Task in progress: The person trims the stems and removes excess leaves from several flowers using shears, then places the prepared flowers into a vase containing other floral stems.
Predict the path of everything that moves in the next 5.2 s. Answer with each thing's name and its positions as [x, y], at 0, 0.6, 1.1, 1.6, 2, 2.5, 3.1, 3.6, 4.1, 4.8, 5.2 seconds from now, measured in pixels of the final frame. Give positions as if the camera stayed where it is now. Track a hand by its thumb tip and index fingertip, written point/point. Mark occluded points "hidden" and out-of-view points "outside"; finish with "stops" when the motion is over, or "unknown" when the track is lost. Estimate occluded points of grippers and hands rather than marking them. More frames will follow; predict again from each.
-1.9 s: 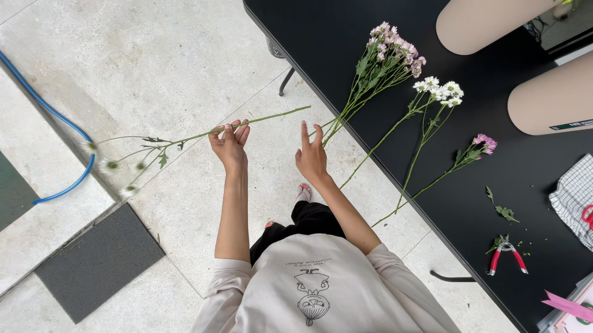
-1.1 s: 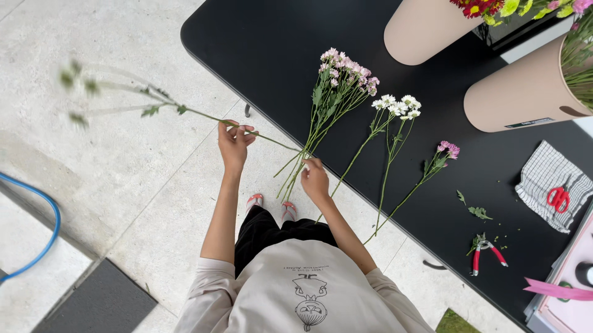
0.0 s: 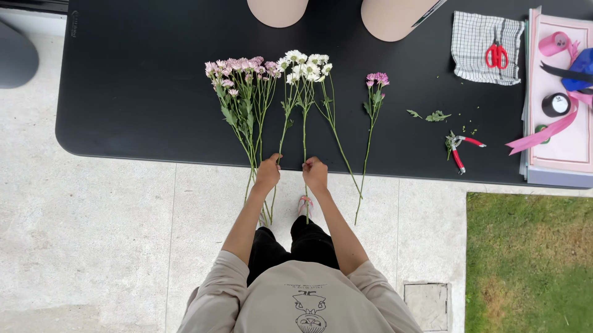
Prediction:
white chrysanthemum stem: [305, 130] [333, 130] [389, 118] [454, 114] [429, 104] [291, 127] outside outside outside outside [246, 173]
left hand: [277, 165]/[282, 156] [276, 167]/[276, 161] [273, 167]/[271, 158] [269, 165]/[269, 153] [276, 157]/[274, 147] [296, 179]/[298, 166] [220, 307]/[212, 311] outside outside [237, 319]/[233, 325] [284, 229]/[284, 226]
right hand: [305, 163]/[307, 163] [341, 158]/[339, 157] [413, 139]/[414, 137] [488, 135]/[491, 136] [438, 145]/[437, 146] [314, 158]/[311, 155] [262, 280]/[246, 270] [281, 301]/[262, 287] [279, 315]/[254, 300] [304, 294]/[298, 277] [309, 216]/[300, 210]

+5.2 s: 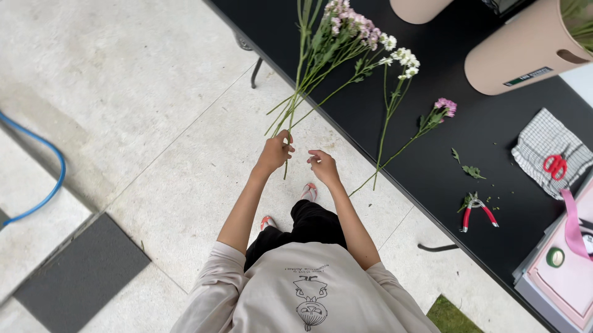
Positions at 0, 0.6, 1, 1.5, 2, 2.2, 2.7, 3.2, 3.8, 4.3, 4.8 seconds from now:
white chrysanthemum stem: [298, 79] [351, 88] [347, 86] stops
white chrysanthemum stem: [387, 117] [389, 117] [398, 120] [444, 118] [350, 74] [305, 76] [192, 150] [130, 203] [141, 197] [288, 100] [363, 97]
left hand: [289, 147]/[291, 144] [317, 120]/[319, 115] [313, 116]/[314, 109] [312, 115]/[313, 104] [356, 107]/[359, 98] [325, 108]/[323, 103] [230, 142]/[224, 141] [166, 177]/[159, 182] [174, 177]/[168, 179] [297, 141]/[296, 137] [343, 118]/[347, 112]
right hand: [312, 160]/[308, 152] [373, 145]/[380, 147] [388, 148]/[390, 149] [428, 145]/[429, 144] [353, 118]/[349, 116] [323, 120]/[320, 118] [293, 161]/[289, 135] [243, 171]/[231, 144] [258, 195]/[260, 185] [324, 157]/[320, 149] [354, 122]/[358, 112]

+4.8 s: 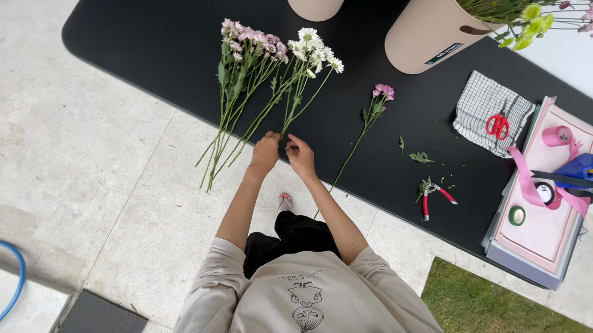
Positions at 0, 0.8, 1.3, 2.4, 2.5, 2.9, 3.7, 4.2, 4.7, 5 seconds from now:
small pink chrysanthemum stem: [357, 145] [353, 145] [304, 102] [162, 192] [151, 202] [172, 235] [198, 189] [226, 137] [322, 97] [315, 116]
left hand: [275, 146]/[278, 137] [273, 134]/[272, 130] [317, 168]/[320, 162] [228, 187]/[226, 187] [232, 195]/[230, 195] [238, 219]/[236, 219] [259, 187]/[257, 187] [286, 162]/[284, 160] [306, 147]/[308, 145] [291, 150]/[290, 149]
right hand: [288, 147]/[289, 134] [339, 166]/[342, 166] [314, 153]/[315, 149] [271, 238]/[279, 217] [281, 234]/[298, 210] [283, 260]/[290, 236] [300, 228]/[320, 205] [304, 221]/[309, 210] [361, 174]/[360, 167] [349, 147]/[347, 138]

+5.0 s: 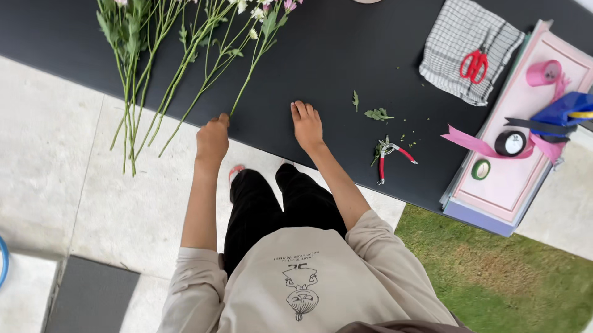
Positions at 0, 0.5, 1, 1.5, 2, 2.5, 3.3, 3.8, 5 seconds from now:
white chrysanthemum stem: [181, 69] [181, 69] [181, 69] [192, 69] [199, 62] [195, 51] stops
white chrysanthemum stem: [185, 68] [185, 68] [185, 68] [206, 67] [209, 59] [203, 50] stops
white chrysanthemum stem: [202, 90] [202, 90] [209, 86] [206, 92] [207, 87] [214, 69] stops
small pink chrysanthemum stem: [246, 83] [262, 74] [262, 72] [251, 80] [246, 79] [250, 63] [256, 41] stops
left hand: [225, 126]/[224, 125] [229, 116]/[235, 108] [202, 94]/[192, 85] [195, 113]/[187, 110] [195, 109]/[186, 99] outside outside outside outside
right hand: [296, 116]/[293, 105] [340, 116]/[344, 118] [270, 101]/[274, 102] [230, 115]/[234, 119] [227, 106]/[234, 115] [381, 39]/[379, 32] outside outside outside

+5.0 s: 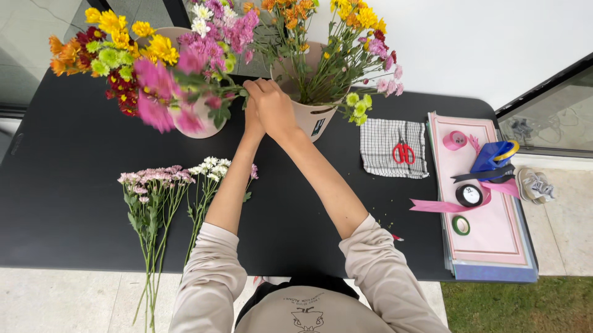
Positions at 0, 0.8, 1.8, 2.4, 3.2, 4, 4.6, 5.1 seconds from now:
leafy magenta chrysanthemum stem: [236, 91] [232, 117] outside outside outside outside outside outside
left hand: [280, 102]/[258, 86] [255, 150]/[248, 131] [211, 329]/[208, 325] outside outside outside outside outside
right hand: [262, 96]/[246, 81] [255, 115]/[243, 109] outside outside outside outside outside outside

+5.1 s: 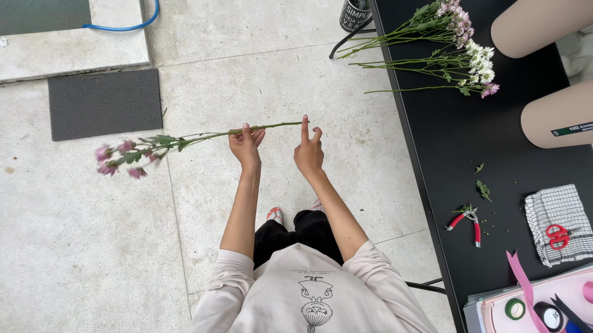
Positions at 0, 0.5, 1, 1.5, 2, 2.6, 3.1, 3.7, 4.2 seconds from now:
leafy magenta chrysanthemum stem: [199, 139] [209, 134] [302, 102] [424, 113] [463, 126] [473, 135] stops
red-handled pruning shears: [468, 221] [468, 221] [468, 221] [471, 223] [466, 225] [482, 229] [485, 229] [484, 230] [494, 232]
left hand: [245, 125]/[245, 130] [249, 123]/[249, 128] [346, 123]/[341, 126] [458, 163]/[459, 164] [484, 173]/[484, 174] [486, 181]/[486, 182] stops
right hand: [301, 148]/[306, 117] [301, 173]/[303, 165] [386, 154]/[385, 152] [450, 215]/[480, 224] [450, 231]/[472, 236] [479, 225]/[473, 223] [482, 226]/[474, 225] [482, 227]/[473, 225] [486, 229]/[481, 230]

